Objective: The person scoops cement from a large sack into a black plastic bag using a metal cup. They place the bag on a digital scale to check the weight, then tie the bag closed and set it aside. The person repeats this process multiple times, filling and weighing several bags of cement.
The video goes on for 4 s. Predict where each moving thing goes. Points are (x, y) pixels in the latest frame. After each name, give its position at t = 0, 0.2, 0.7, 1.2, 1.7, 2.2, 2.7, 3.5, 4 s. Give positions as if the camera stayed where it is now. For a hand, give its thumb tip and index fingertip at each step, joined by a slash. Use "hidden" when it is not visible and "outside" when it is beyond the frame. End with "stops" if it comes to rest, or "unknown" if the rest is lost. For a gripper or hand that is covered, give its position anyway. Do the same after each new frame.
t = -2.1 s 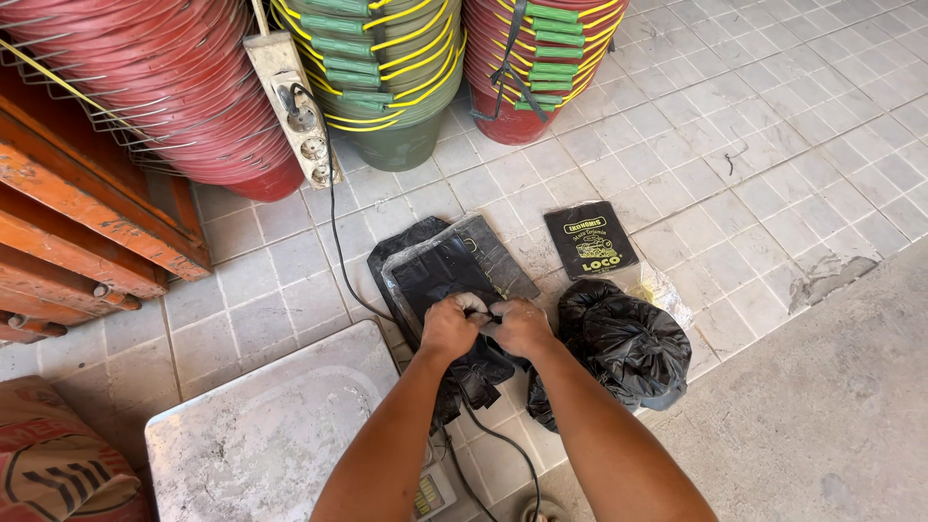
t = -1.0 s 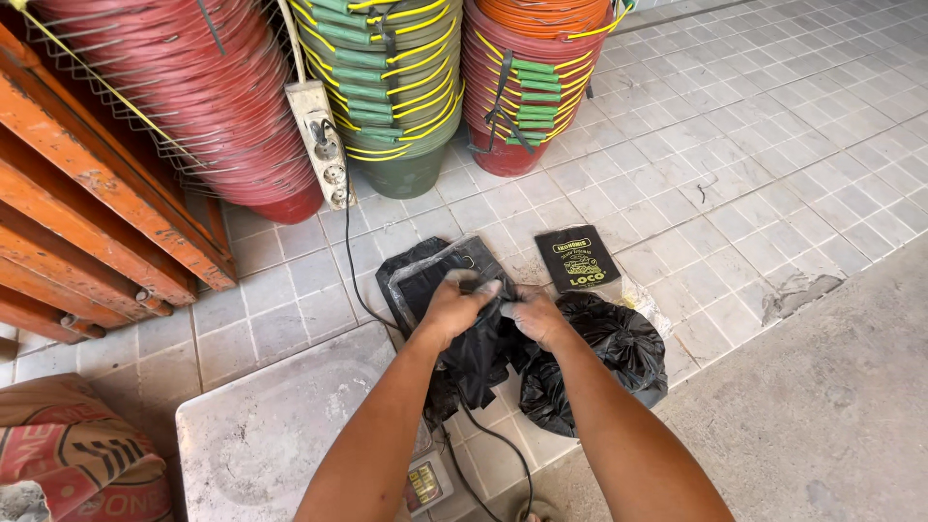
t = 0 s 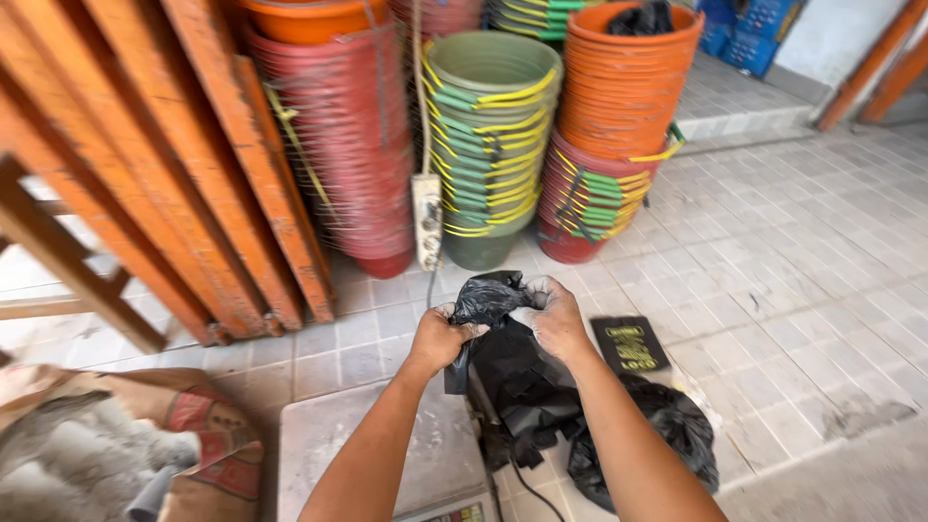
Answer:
black plastic bag: (489, 304) (433, 302) (299, 354) (108, 456) outside outside outside outside outside
left hand: (492, 326)/(478, 315) (419, 325)/(390, 307) (275, 355)/(277, 360) (32, 476)/(52, 477) outside outside outside outside outside
right hand: (510, 308)/(515, 296) (460, 304)/(461, 296) (285, 355)/(294, 337) (75, 448)/(89, 434) (48, 491)/(68, 458) outside outside/(81, 519) outside/(70, 520) (88, 518)/(79, 509)

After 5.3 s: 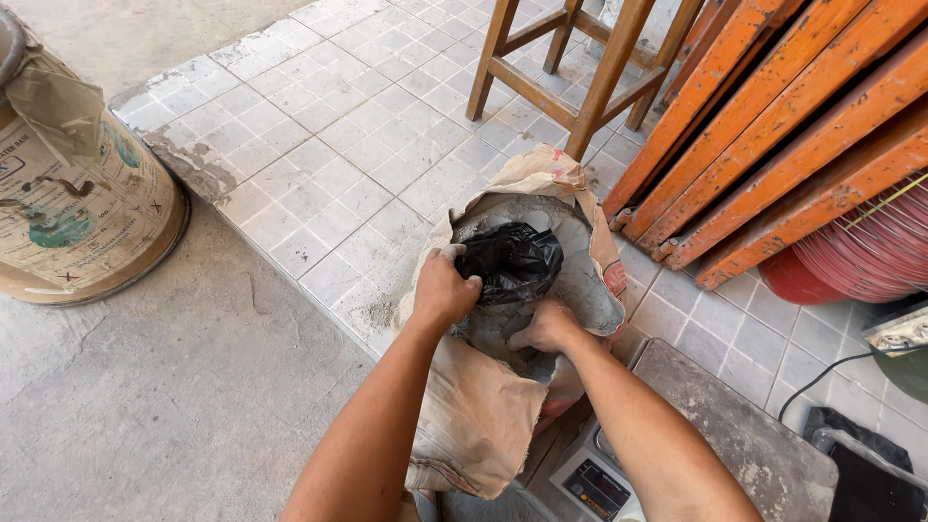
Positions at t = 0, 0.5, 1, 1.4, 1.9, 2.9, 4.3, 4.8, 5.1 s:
black plastic bag: (509, 262) (521, 256) (518, 260) (501, 295) (506, 260) (487, 275) (502, 275) (501, 272) (490, 285)
gray scoop cup: (525, 345) (518, 335) (535, 317) (524, 277) (511, 271) (559, 269) (518, 343) (535, 317) (528, 271)
left hand: (474, 276)/(460, 250) (486, 273)/(471, 246) (481, 281)/(470, 250) (488, 297)/(488, 261) (488, 286)/(488, 246) (462, 279)/(454, 245) (482, 283)/(474, 256) (476, 286)/(475, 255) (476, 292)/(476, 256)
right hand: (504, 348)/(519, 321) (509, 336)/(519, 321) (546, 302)/(545, 303) (539, 263)/(543, 262) (497, 289)/(518, 254) (555, 289)/(547, 257) (516, 331)/(521, 326) (547, 300)/(545, 297) (540, 259)/(540, 264)

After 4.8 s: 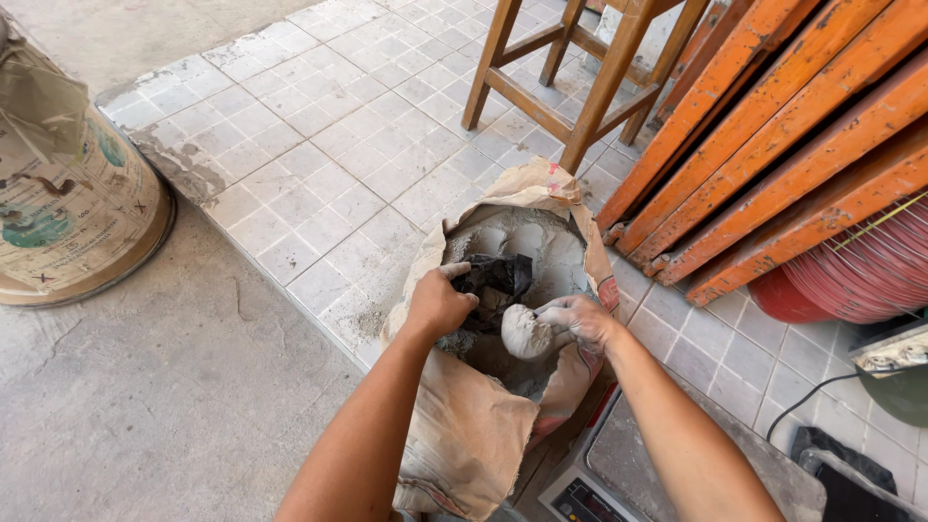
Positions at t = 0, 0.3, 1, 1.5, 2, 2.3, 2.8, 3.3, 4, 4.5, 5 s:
black plastic bag: (494, 286) (483, 298) (490, 289) (523, 290) (514, 312) (538, 293) (539, 292) (538, 294) (540, 285) (535, 282) (504, 309)
gray scoop cup: (528, 332) (521, 286) (506, 280) (555, 280) (542, 277) (512, 357) (493, 347) (491, 351) (536, 325) (525, 289) (523, 279)
left hand: (469, 300)/(469, 268) (469, 306)/(470, 269) (473, 299)/(482, 274) (484, 302)/(502, 282) (490, 295)/(497, 272) (502, 294)/(507, 267) (496, 297)/(499, 273) (494, 297)/(498, 271) (483, 295)/(497, 274) (497, 295)/(502, 266) (488, 295)/(493, 265)
right hand: (540, 315)/(537, 312) (533, 274)/(533, 278) (489, 305)/(504, 275) (544, 296)/(544, 270) (538, 295)/(557, 253) (497, 372)/(522, 336) (485, 344)/(507, 332) (477, 349)/(491, 336) (544, 312)/(544, 310) (509, 301)/(533, 281) (517, 306)/(512, 285)

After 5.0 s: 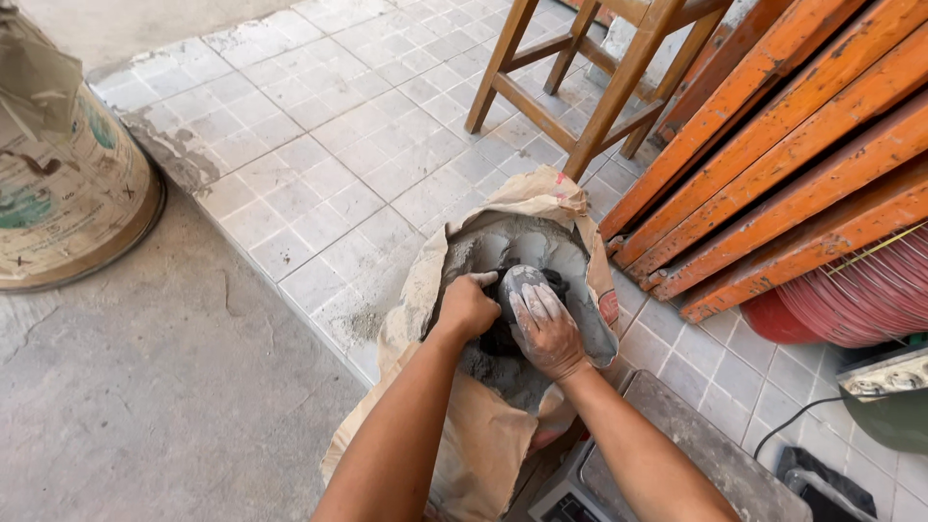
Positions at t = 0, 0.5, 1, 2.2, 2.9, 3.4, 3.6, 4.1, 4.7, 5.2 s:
black plastic bag: (503, 319) (524, 330) (531, 313) (512, 329) (513, 337) (537, 312) (534, 313) (532, 304) (501, 340) (503, 337)
gray scoop cup: (525, 290) (537, 300) (511, 365) (538, 296) (543, 293) (501, 368) (493, 370) (514, 352) (524, 292) (528, 289)
left hand: (488, 305)/(494, 275) (490, 305)/(494, 276) (500, 308)/(507, 274) (496, 317)/(503, 280) (502, 322)/(497, 281) (524, 319)/(513, 278) (517, 321)/(508, 278) (512, 308)/(502, 276) (500, 321)/(496, 284) (501, 318)/(494, 283)
right hand: (517, 317)/(513, 296) (541, 297)/(566, 284) (503, 374)/(523, 354) (523, 312)/(551, 281) (533, 309)/(566, 276) (485, 369)/(513, 351) (487, 372)/(505, 360) (521, 341)/(530, 333) (520, 316)/(536, 279) (526, 311)/(539, 277)

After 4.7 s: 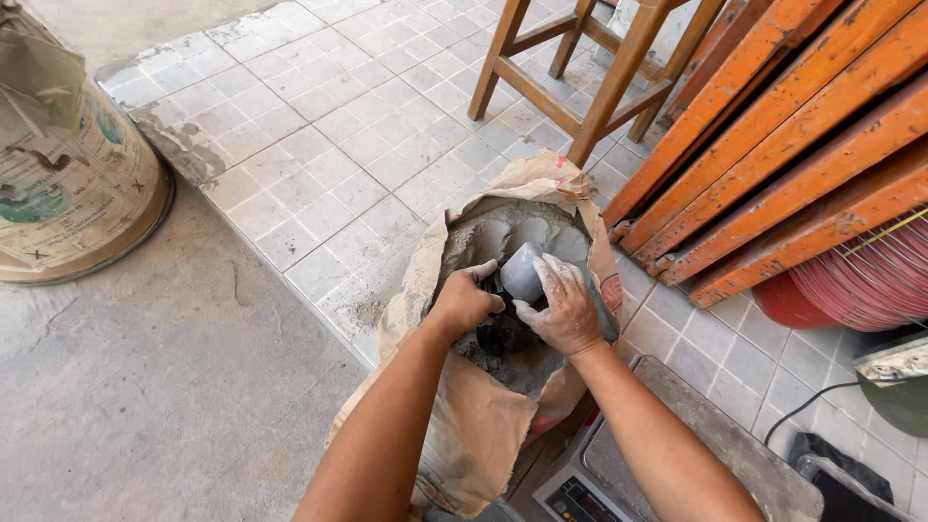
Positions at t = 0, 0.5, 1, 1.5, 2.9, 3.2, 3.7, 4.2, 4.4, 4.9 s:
black plastic bag: (503, 322) (506, 319) (528, 297) (519, 299) (537, 298) (543, 305) (543, 304) (547, 305) (543, 300) (538, 281)
gray scoop cup: (525, 273) (529, 269) (520, 365) (513, 355) (513, 355) (513, 355) (502, 356) (488, 346) (495, 341) (529, 318)
left hand: (502, 303)/(498, 266) (503, 299)/(496, 266) (503, 300)/(503, 264) (493, 299)/(499, 267) (502, 268)/(493, 253) (514, 263)/(499, 277) (517, 265)/(513, 263) (529, 275)/(521, 268) (520, 272)/(512, 265) (515, 270)/(505, 263)
right hand: (522, 297)/(537, 260) (527, 292)/(539, 256) (517, 355)/(531, 347) (538, 290)/(547, 287) (589, 265)/(592, 266) (589, 269)/(594, 273) (507, 362)/(513, 366) (477, 351)/(500, 336) (485, 346)/(500, 330) (549, 311)/(547, 292)

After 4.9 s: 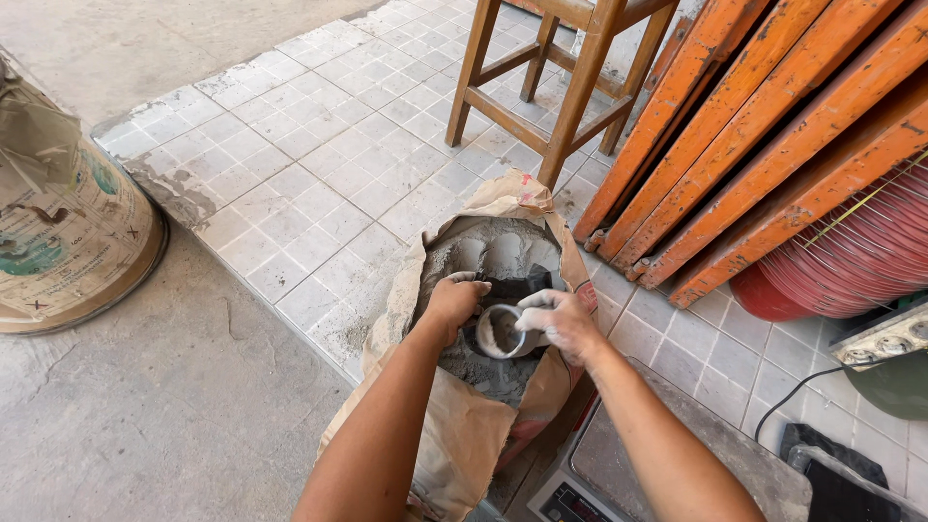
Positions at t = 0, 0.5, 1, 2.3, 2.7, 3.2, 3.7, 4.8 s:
black plastic bag: (512, 294) (489, 330) (499, 329) (520, 295) (518, 307) (577, 282) (764, 424) (765, 495)
gray scoop cup: (505, 331) (506, 288) (514, 288) (493, 370) stops
left hand: (489, 285)/(481, 280) (482, 298)/(476, 283) (477, 292)/(467, 278) (491, 242)/(495, 248) (495, 245)/(489, 245) (572, 204)/(575, 204) (788, 336)/(775, 352) (771, 460)/(745, 446)
right hand: (520, 321)/(519, 304) (510, 313)/(511, 278) (508, 308)/(530, 265) (570, 251)/(563, 260) (565, 260)/(557, 272) (645, 234)/(635, 259) (869, 392)/(848, 403) (826, 502)/(836, 505)

